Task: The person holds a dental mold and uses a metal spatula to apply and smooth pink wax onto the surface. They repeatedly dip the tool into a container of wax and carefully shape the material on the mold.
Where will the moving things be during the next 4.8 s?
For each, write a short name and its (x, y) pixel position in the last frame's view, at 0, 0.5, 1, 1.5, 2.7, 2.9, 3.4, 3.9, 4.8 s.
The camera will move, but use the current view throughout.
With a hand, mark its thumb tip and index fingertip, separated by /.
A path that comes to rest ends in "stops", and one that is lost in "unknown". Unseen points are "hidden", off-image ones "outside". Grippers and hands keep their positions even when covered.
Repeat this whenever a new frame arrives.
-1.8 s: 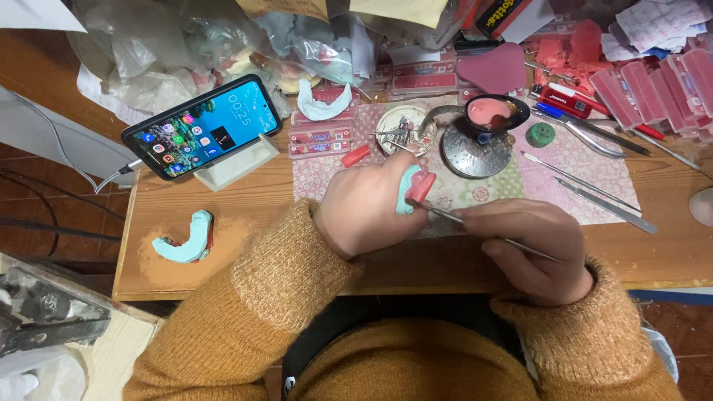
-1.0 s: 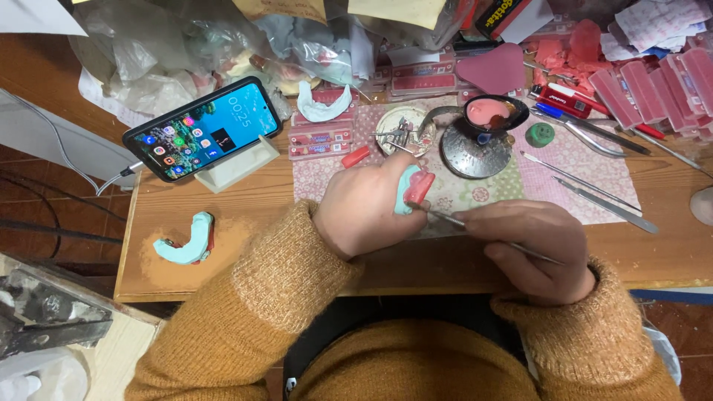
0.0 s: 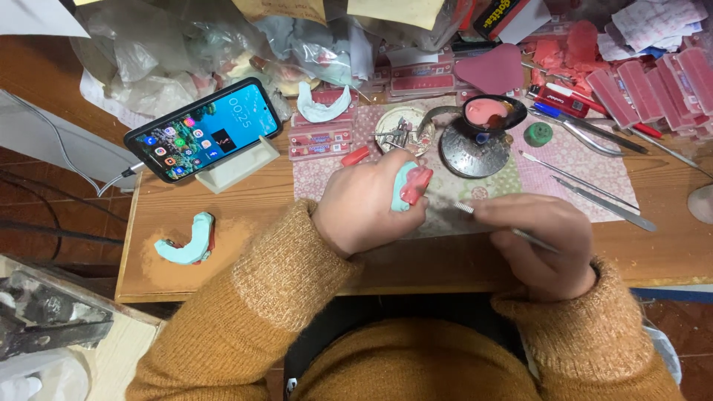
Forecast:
light blue dental mold with pink wax rim: (410, 186) (413, 184) (396, 173) (436, 201) (408, 205) (414, 206) (415, 212) (419, 205) (428, 232)
metal wax spatula: (492, 221) (591, 172) (579, 151) (537, 125) (542, 205) (542, 205) (542, 205) (542, 205) hidden
flat metal scalpel: (606, 204) (606, 204) (606, 204) (606, 204) (661, 212) (646, 205) (647, 199) (520, 218) (474, 230)
left hand: (423, 200)/(408, 173) (430, 202)/(426, 161) (422, 203)/(411, 152) (444, 227)/(452, 190) (430, 236)/(428, 178) (431, 240)/(431, 176) (420, 251)/(431, 179) (411, 225)/(424, 166) (423, 260)/(434, 197)
right hand: (496, 228)/(484, 213) (583, 158)/(574, 154) (593, 189)/(593, 154) (545, 143)/(537, 134) (652, 199)/(650, 192) (632, 212)/(626, 200) (619, 213)/(626, 193) (497, 220)/(482, 200) (446, 265)/(473, 225)

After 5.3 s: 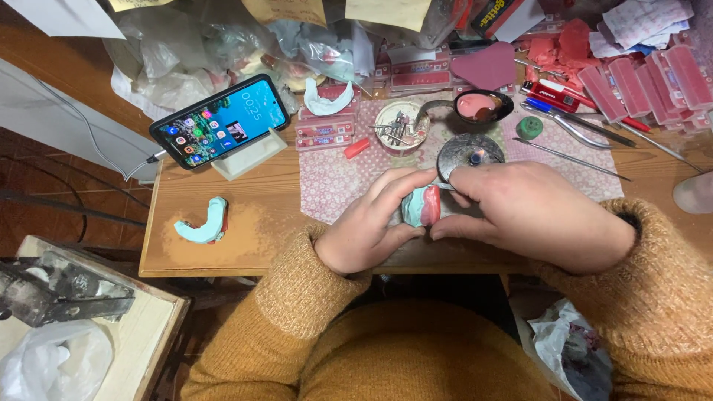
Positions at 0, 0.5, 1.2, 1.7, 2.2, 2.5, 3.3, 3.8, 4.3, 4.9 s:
light blue dental mold with pink wax rim: (421, 206) (422, 208) (421, 207) (421, 207) (420, 206) (420, 205) (419, 201) (419, 194) (387, 163) (374, 160)
flat metal scalpel: (448, 186) (447, 188) (448, 185) (447, 189) (445, 195) (445, 199) (445, 199) (443, 201) (450, 197) (460, 203)
left hand: (416, 234)/(428, 174) (416, 234)/(431, 175) (419, 232)/(429, 176) (419, 234)/(429, 176) (419, 233)/(429, 176) (419, 232)/(429, 175) (420, 228)/(425, 172) (421, 224)/(426, 168) (397, 188)/(385, 138) (381, 183)/(365, 133)
right hand: (435, 232)/(457, 199) (433, 229)/(436, 206) (433, 226)/(444, 197) (431, 228)/(447, 204) (428, 224)/(447, 207) (429, 225)/(442, 207) (438, 228)/(448, 202) (434, 222)/(452, 207) (441, 212)/(467, 207) (449, 218)/(483, 217)

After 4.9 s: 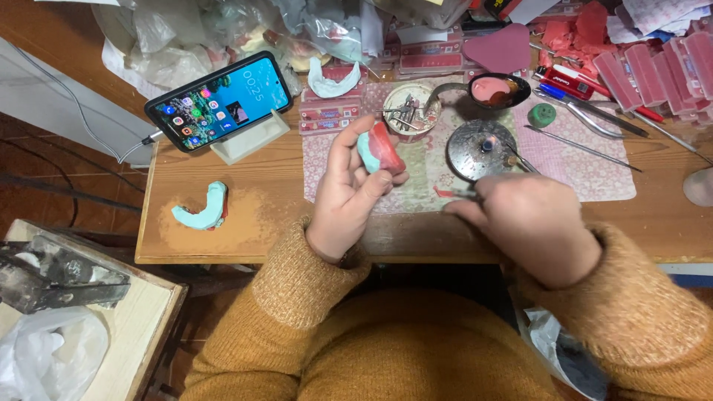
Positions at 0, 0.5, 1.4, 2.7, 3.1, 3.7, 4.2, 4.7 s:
light blue dental mold with pink wax rim: (379, 149) (369, 155) (365, 159) (349, 163) (348, 160) (383, 169) (384, 173) (410, 194)
flat metal scalpel: (466, 195) (438, 204) (540, 59) (406, 180) (406, 185) (550, 41) (540, 35) (438, 182)
left hand: (386, 173)/(369, 120) (376, 179)/(356, 126) (372, 183)/(353, 128) (354, 185)/(336, 131) (351, 181)/(334, 126) (386, 195)/(372, 139) (391, 208)/(378, 144) (408, 229)/(411, 163)
right hand: (454, 210)/(489, 209) (457, 205)/(441, 195) (523, 81)/(544, 66) (425, 180)/(427, 172) (426, 184)/(437, 171) (530, 71)/(535, 65) (537, 63)/(541, 60) (430, 226)/(446, 192)

